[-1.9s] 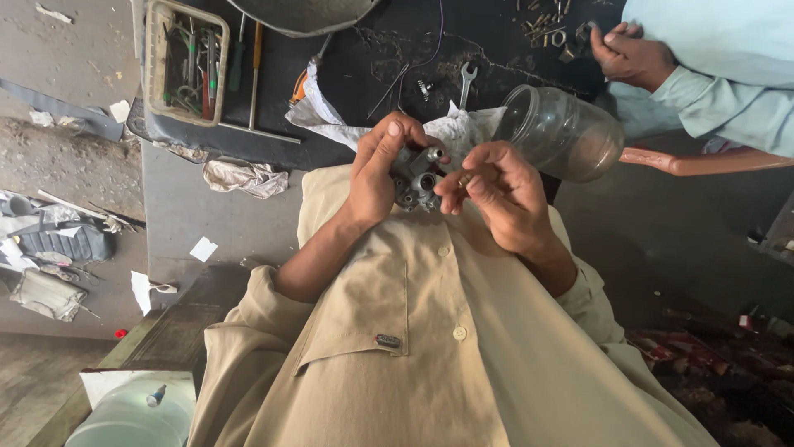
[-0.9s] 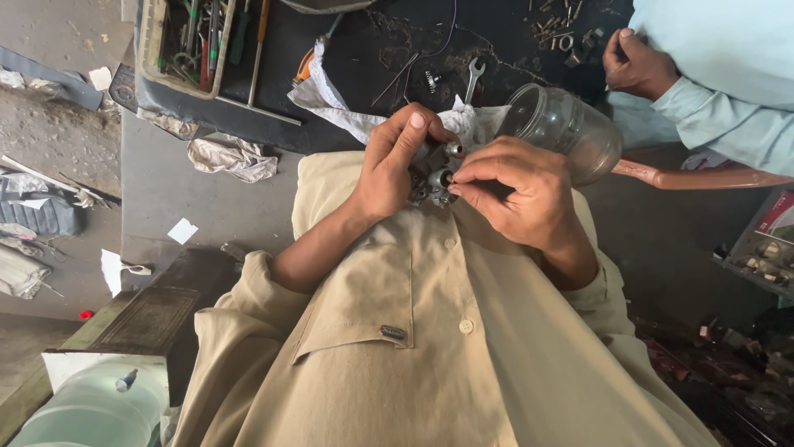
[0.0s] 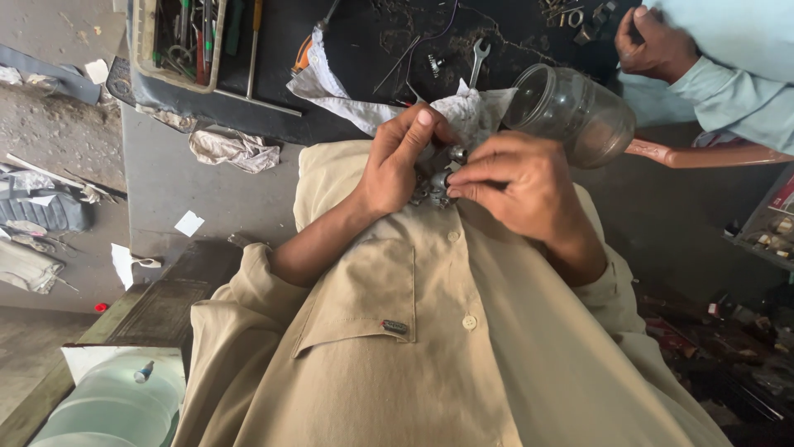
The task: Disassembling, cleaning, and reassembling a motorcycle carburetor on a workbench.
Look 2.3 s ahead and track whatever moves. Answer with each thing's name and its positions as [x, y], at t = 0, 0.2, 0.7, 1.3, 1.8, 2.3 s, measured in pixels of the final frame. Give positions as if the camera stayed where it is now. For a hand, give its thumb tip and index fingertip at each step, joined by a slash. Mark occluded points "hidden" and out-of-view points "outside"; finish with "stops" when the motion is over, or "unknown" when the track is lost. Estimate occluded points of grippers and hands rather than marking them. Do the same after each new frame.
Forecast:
grey metal carburetor body: [434, 175] [436, 174] [437, 176] [412, 169] [358, 192] [351, 188]
long orange-handled screwdriver: [321, 27] [321, 27] [321, 27] [321, 27] [321, 27] [335, 57]
left hand: [423, 113]/[447, 138] [419, 107]/[445, 138] [419, 110]/[442, 142] [418, 176]/[418, 125] [364, 190]/[339, 145] [362, 197]/[341, 139]
right hand: [449, 196]/[452, 181] [448, 187]/[446, 180] [444, 190]/[442, 186] [489, 146]/[493, 136] [421, 108]/[419, 104] [345, 41]/[359, 65]

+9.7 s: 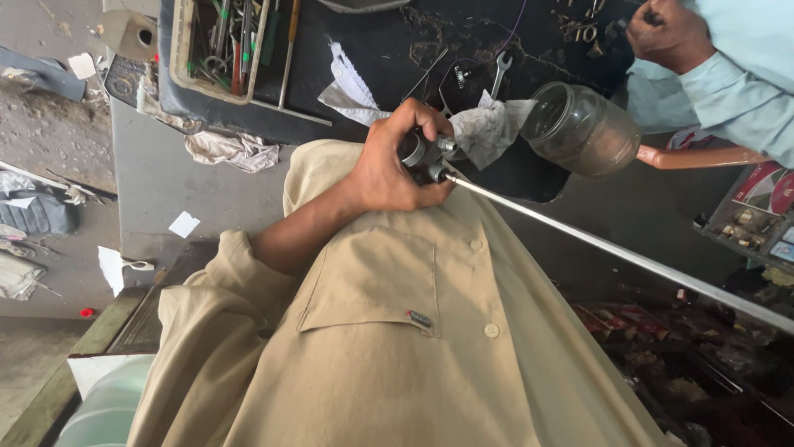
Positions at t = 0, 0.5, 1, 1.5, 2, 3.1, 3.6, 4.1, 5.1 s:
grey metal carburetor body: [426, 156] [420, 158] [430, 161] [435, 156] [439, 150] [351, 81] [397, 143] [427, 164] [459, 198]
long orange-handled screwdriver: hidden [615, 137] [455, 78] [460, 69] stops
left hand: [448, 178]/[427, 133] [450, 199]/[418, 139] [456, 195]/[434, 138] [453, 146]/[472, 122] [457, 183]/[443, 121] [384, 93]/[342, 34] [426, 184]/[395, 103] [451, 220]/[444, 128] [475, 244]/[487, 160]

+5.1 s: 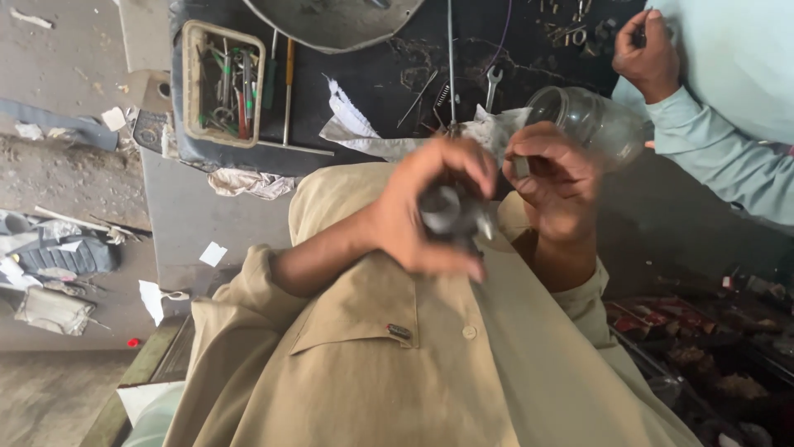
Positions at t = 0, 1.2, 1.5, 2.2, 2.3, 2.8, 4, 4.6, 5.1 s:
grey metal carburetor body: [454, 216] [422, 151] [422, 149] [454, 169] [462, 173] [467, 214] [468, 168] [494, 213] [471, 225]
left hand: [475, 258]/[476, 178] [403, 97]/[431, 103] [405, 98]/[426, 102] [481, 209]/[454, 125] [493, 214]/[470, 134] [481, 250]/[497, 182] [478, 188]/[482, 169] [470, 212]/[471, 223] [457, 226]/[451, 232]
right hand: [522, 185]/[524, 147] [425, 187]/[457, 161] [420, 184]/[454, 158] [487, 185]/[493, 175] [494, 193]/[497, 184] [495, 234]/[508, 234] [486, 176]/[494, 166] [498, 202]/[507, 191] [467, 100]/[459, 90]

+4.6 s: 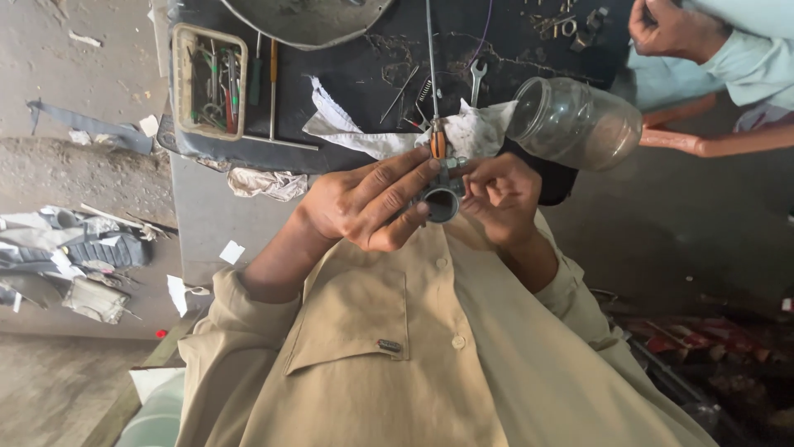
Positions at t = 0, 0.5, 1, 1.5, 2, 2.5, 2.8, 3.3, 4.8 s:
grey metal carburetor body: [440, 192] [420, 206] [429, 194] [431, 185] [421, 199] [425, 215] [428, 217] [429, 214] [413, 219]
long orange-handled screwdriver: [434, 87] [434, 87] [441, 93] [486, 84] [583, 169] [656, 241] [659, 243] [664, 259] [679, 206]
left hand: [420, 193]/[411, 201] [410, 209]/[395, 212] [415, 200]/[411, 208] [414, 195]/[415, 201] [408, 206]/[400, 211] [411, 221]/[402, 225] [418, 224]/[407, 225] [415, 221]/[412, 223] [414, 265]/[406, 179]
right hand: [467, 190]/[476, 178] [462, 96]/[453, 86] [432, 82]/[442, 69] [508, 47]/[496, 36] [550, 121]/[553, 110] [695, 256]/[684, 253] [610, 244]/[642, 243] [582, 256]/[625, 268] [719, 196]/[692, 190]

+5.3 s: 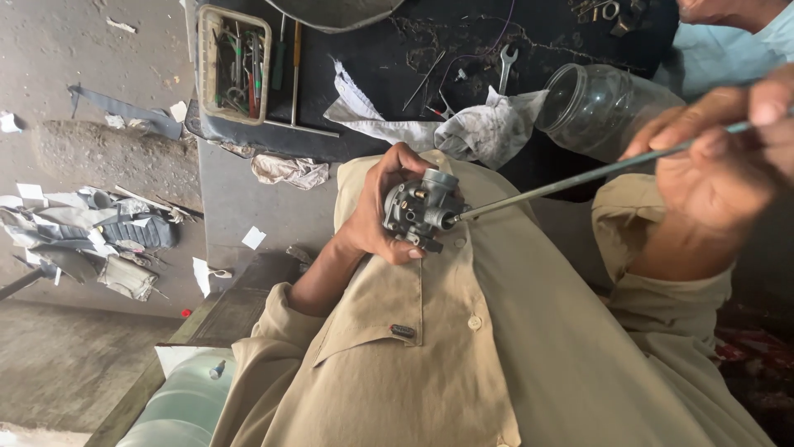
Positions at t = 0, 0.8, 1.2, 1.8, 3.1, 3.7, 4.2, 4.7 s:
grey metal carburetor body: [422, 211] [420, 206] [421, 215] [416, 212] [404, 120] [467, 78] [472, 83] [406, 60]
long orange-handled screwdriver: [701, 142] [695, 140] [663, 122] [689, 141] [496, 68] [511, 49] stops
left hand: [421, 254]/[424, 173] [422, 245]/[416, 176] [420, 255]/[422, 180] [413, 248]/[413, 180] [418, 154]/[400, 97] [452, 82]/[475, 56] [453, 94]/[476, 53] [415, 96]/[409, 41]
right hand: [713, 142]/[712, 137] [686, 143]/[694, 124] [658, 128]/[682, 106] [680, 152]/[711, 129] [488, 91]/[494, 83] [465, 61]/[454, 55] [464, 60]/[448, 55] [468, 50]/[445, 48]

